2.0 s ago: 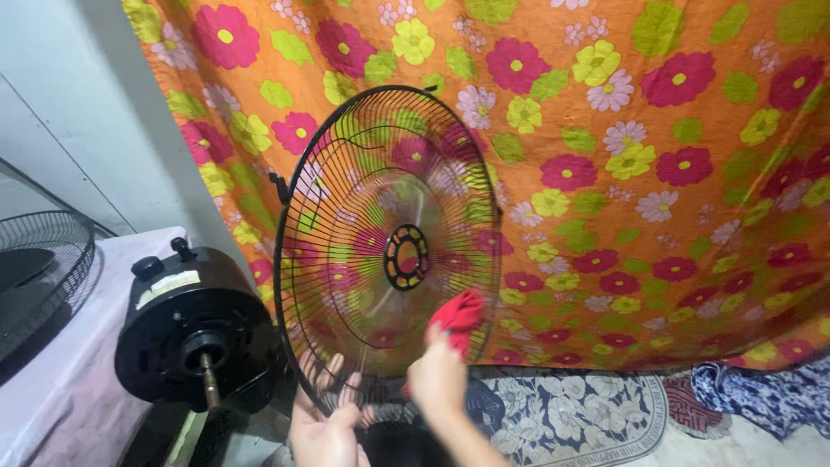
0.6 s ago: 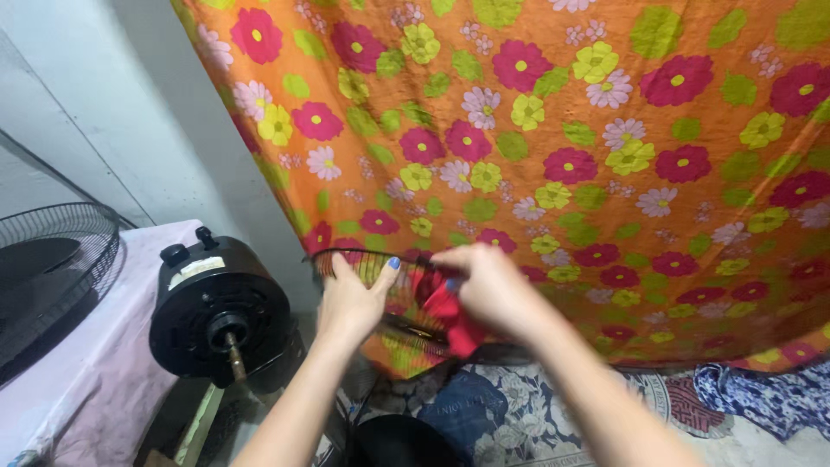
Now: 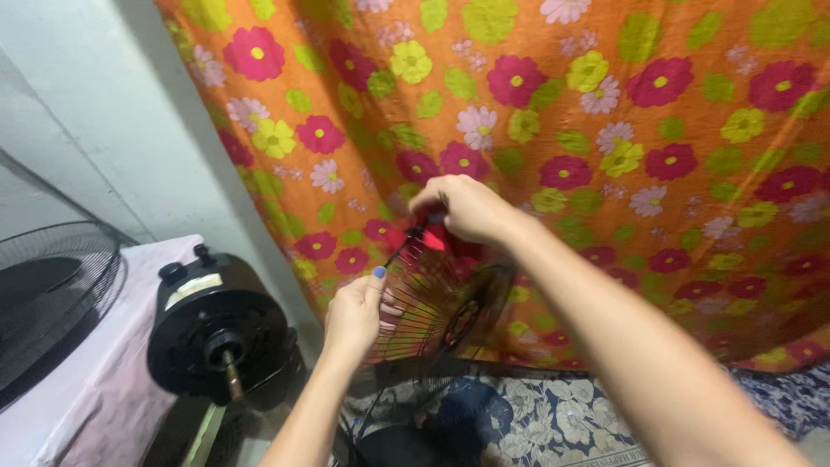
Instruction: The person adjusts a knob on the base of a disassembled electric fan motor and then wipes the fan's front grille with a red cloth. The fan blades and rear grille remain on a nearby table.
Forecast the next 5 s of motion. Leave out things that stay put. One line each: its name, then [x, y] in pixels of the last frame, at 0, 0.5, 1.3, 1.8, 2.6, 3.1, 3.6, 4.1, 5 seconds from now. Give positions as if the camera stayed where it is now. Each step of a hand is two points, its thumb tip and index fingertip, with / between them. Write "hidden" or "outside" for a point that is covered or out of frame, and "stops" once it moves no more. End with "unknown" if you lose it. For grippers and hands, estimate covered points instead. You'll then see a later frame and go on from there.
black wire front fan grille: [434, 318] [420, 313] [421, 304] [417, 290] [414, 297] [414, 295] [416, 308] [404, 319] [409, 322]
red cloth: [444, 240] [420, 287] [441, 260] [415, 277] [429, 279] [356, 256] [346, 299] [380, 309] [409, 313]
left hand: [383, 272]/[394, 297] [339, 286]/[364, 299] [314, 318]/[351, 329] [312, 307]/[347, 319] [310, 307]/[343, 318] [330, 304]/[364, 320] [302, 317]/[336, 304] [291, 334]/[356, 339] [308, 319]/[350, 329]
right hand: [441, 218]/[413, 208] [414, 313]/[430, 269] [451, 287]/[444, 252] [431, 323]/[430, 293] [421, 333]/[412, 289] [364, 281]/[376, 236] [364, 333]/[348, 309] [359, 324]/[342, 310] [349, 331]/[339, 314]

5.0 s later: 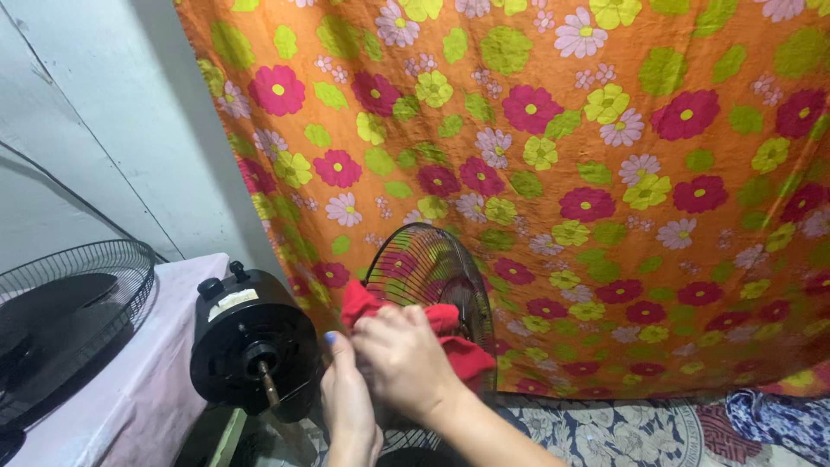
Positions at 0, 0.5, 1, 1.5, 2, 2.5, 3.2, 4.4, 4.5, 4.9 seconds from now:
black wire front fan grille: [425, 340] [428, 343] [442, 351] [437, 346] [428, 348] [434, 348] [455, 351] [457, 339] [457, 339] [450, 330]
red cloth: [428, 331] [429, 323] [491, 273] [461, 265] [449, 309] [495, 276] [514, 252] [475, 227] [475, 234] [493, 187]
left hand: [329, 336]/[368, 346] [356, 340]/[381, 357] [330, 380]/[356, 406] [323, 373]/[350, 397] [333, 376]/[354, 386] [321, 395]/[345, 416] [354, 402]/[342, 414] [358, 289]/[375, 312] [353, 288]/[373, 309] [346, 293]/[367, 316]
right hand: [371, 348]/[361, 331] [370, 283]/[369, 270] [453, 216]/[453, 211] [379, 289]/[358, 278] [412, 250]/[396, 242] [474, 218]/[466, 211] [485, 217]/[478, 212] [490, 168]/[494, 193] [510, 164]/[509, 182] [541, 137]/[543, 141]

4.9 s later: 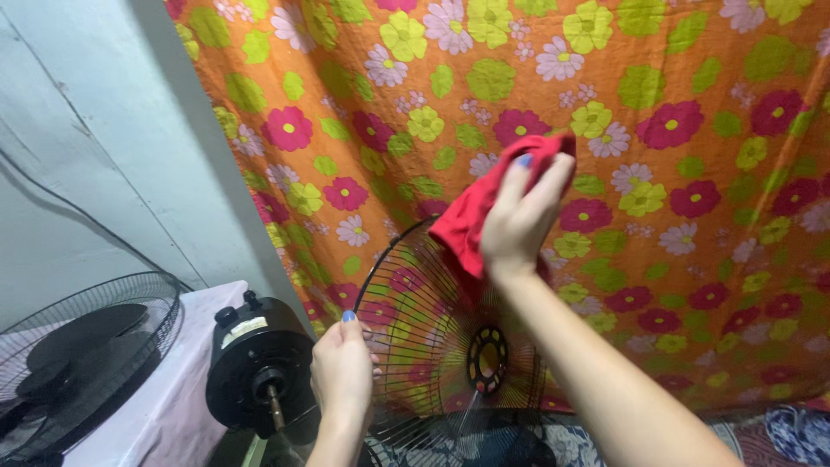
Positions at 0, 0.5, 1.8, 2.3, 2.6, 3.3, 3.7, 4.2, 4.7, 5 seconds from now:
black wire front fan grille: [451, 348] [433, 359] [433, 371] [435, 365] [432, 357] [430, 354] [438, 355] [439, 353] [447, 352] [439, 350]
red cloth: [482, 210] [423, 257] [393, 298] [478, 283] [496, 288] [482, 292] [449, 307] [430, 273] [430, 279] [434, 308]
left hand: [350, 315]/[371, 336] [333, 336]/[358, 356] [332, 354]/[355, 368] [330, 369]/[357, 388] [321, 379]/[348, 395] [367, 303]/[372, 323] [346, 304]/[361, 326] [343, 318]/[360, 334] [337, 321]/[355, 341] [335, 320]/[357, 343]
right hand: [523, 163]/[527, 166] [377, 295]/[367, 274] [366, 342]/[363, 341] [442, 235]/[445, 241] [452, 217]/[440, 215] [420, 239]/[420, 241] [424, 206]/[418, 204] [365, 301]/[351, 290] [361, 295]/[346, 290] [362, 279]/[351, 279]

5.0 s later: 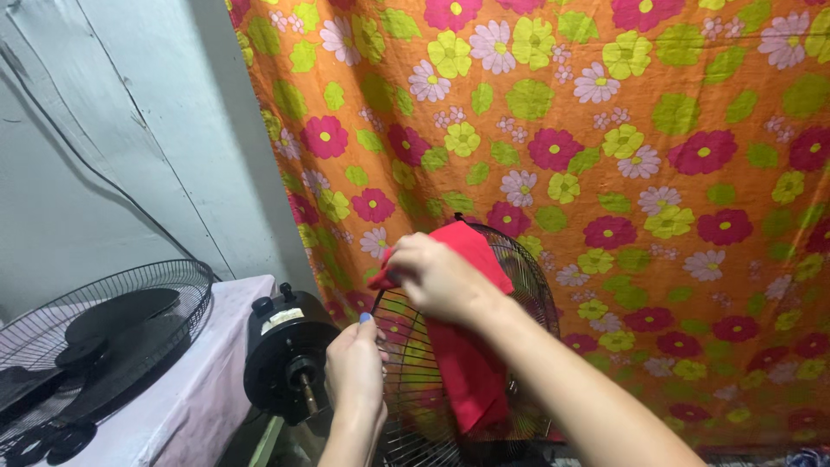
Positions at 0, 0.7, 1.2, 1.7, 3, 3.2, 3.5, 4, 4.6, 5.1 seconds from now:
black wire front fan grille: [464, 353] [457, 357] [455, 363] [459, 366] [469, 339] [475, 338] [470, 326] [456, 314] [442, 315] [445, 326]
red cloth: [464, 311] [495, 242] [473, 255] [488, 253] [544, 266] [517, 268] [495, 280] [434, 321] [429, 338] [431, 294]
left hand: [368, 317]/[387, 340] [357, 332]/[377, 356] [358, 343]/[380, 364] [363, 352]/[384, 378] [373, 353]/[383, 354] [396, 284]/[398, 284] [418, 238]/[412, 270] [358, 265]/[364, 281] [341, 270]/[363, 304] [346, 294]/[369, 326]
right hand: [399, 279]/[388, 278] [565, 190]/[555, 196] [401, 262]/[399, 252] [417, 264]/[415, 258] [464, 205]/[488, 226] [426, 216]/[457, 238] [401, 206]/[419, 220] [378, 280]/[368, 238] [407, 287]/[408, 249] [399, 227]/[396, 210]

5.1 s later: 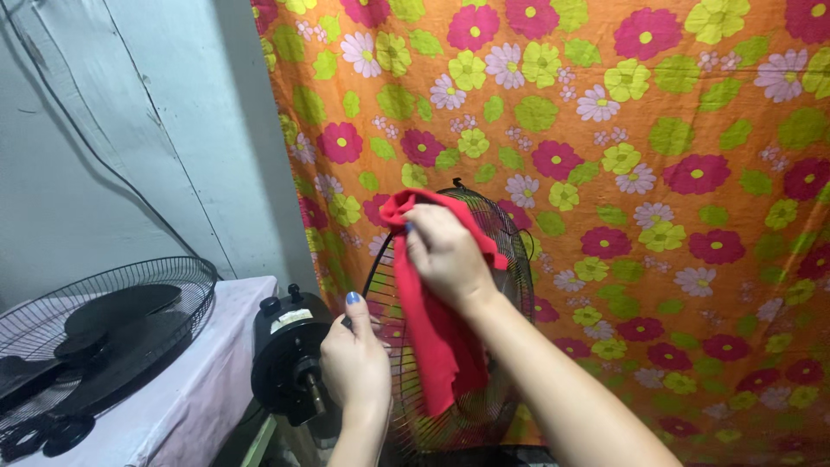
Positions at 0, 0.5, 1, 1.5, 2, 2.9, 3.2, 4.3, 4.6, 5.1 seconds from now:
black wire front fan grille: [450, 331] [456, 330] [436, 309] [424, 284] [382, 317] [383, 351] [382, 350] [375, 348] [379, 342] [372, 352]
red cloth: [438, 298] [442, 295] [445, 375] [431, 321] [390, 360] [415, 365] [375, 367] [429, 371] [405, 319] [423, 349]
left hand: [355, 296]/[376, 328] [352, 299]/[376, 332] [333, 287]/[366, 318] [301, 239]/[334, 264] [223, 291]/[250, 304] [231, 315]/[257, 328] [229, 314]/[257, 327] [230, 310]/[257, 323] [235, 307]/[261, 324] [237, 303]/[264, 322]
right hand: [410, 232]/[407, 215] [401, 241]/[405, 233] [458, 298]/[460, 290] [428, 214]/[435, 194] [384, 271]/[373, 242] [404, 290]/[396, 271] [346, 314]/[327, 288] [387, 305]/[376, 295] [368, 248]/[367, 225] [381, 295]/[386, 283]

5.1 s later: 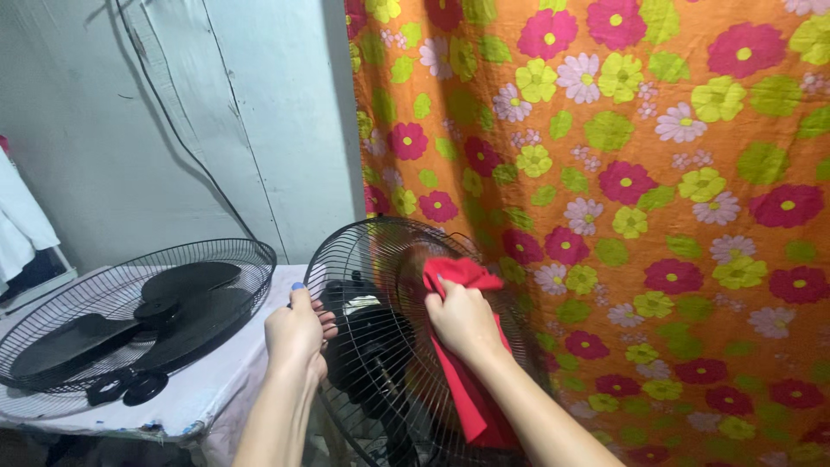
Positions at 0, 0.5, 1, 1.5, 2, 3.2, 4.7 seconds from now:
black wire front fan grille: [418, 348] [428, 316] [477, 331] [489, 327] [485, 335] [480, 338] [461, 325]
red cloth: [469, 350] [507, 297] [552, 317] [560, 319] [547, 323] [499, 326] [471, 319]
left hand: [298, 286]/[319, 307] [330, 251]/[355, 285] [393, 385]/[413, 398] [398, 388]/[430, 389] [428, 284]/[455, 278] [452, 275]/[468, 262] [437, 273]/[451, 259]
right hand: [434, 293]/[437, 283] [543, 218]/[534, 228] [551, 216]/[550, 218] [577, 215]/[570, 222] [541, 216]/[535, 236] [497, 273]/[491, 283] [479, 286]/[479, 268]

